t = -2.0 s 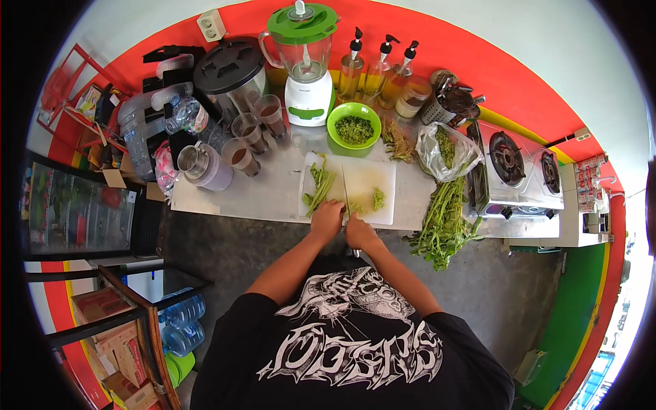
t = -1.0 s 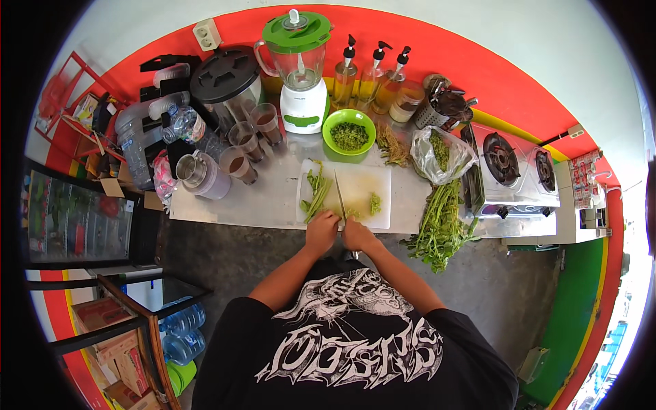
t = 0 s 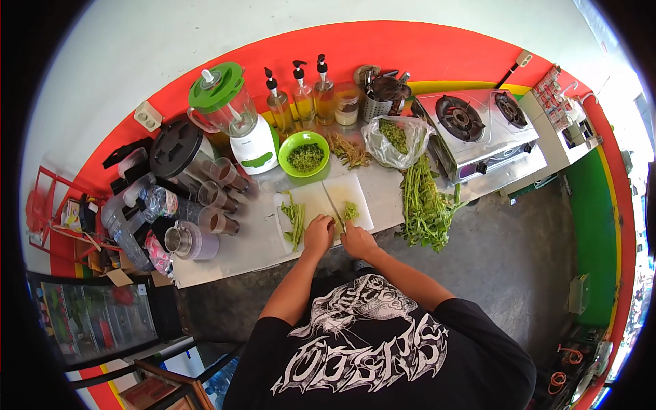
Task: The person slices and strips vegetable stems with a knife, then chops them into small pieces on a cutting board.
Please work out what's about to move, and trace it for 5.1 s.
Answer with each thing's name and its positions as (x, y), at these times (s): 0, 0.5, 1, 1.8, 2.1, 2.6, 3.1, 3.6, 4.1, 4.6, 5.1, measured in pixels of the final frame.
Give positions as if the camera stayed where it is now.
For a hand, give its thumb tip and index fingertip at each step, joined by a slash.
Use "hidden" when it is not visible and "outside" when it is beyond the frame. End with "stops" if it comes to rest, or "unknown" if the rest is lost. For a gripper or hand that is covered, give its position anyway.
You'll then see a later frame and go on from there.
kitchen knife: (334, 208) (331, 211) (331, 216) (328, 213) (331, 220) (330, 219) (328, 222) (324, 215) stops
small bunch of green vegetable stems: (336, 223) (336, 226) (332, 224) (332, 227) (330, 229) (329, 229) (327, 228) stops
left hand: (332, 226)/(333, 223) (332, 228)/(332, 224) (332, 228)/(331, 225) (330, 231)/(330, 227) (329, 232)/(328, 229) (326, 234)/(328, 230) (325, 232)/(327, 229) stops
right hand: (344, 236)/(351, 230) (347, 242)/(349, 234) (346, 245)/(347, 236) (344, 241)/(346, 232) (343, 246)/(346, 238) (345, 245)/(346, 234) (344, 248)/(345, 237) (343, 248)/(343, 234) (340, 251)/(341, 237) (339, 244)/(340, 236) (336, 245)/(339, 235)

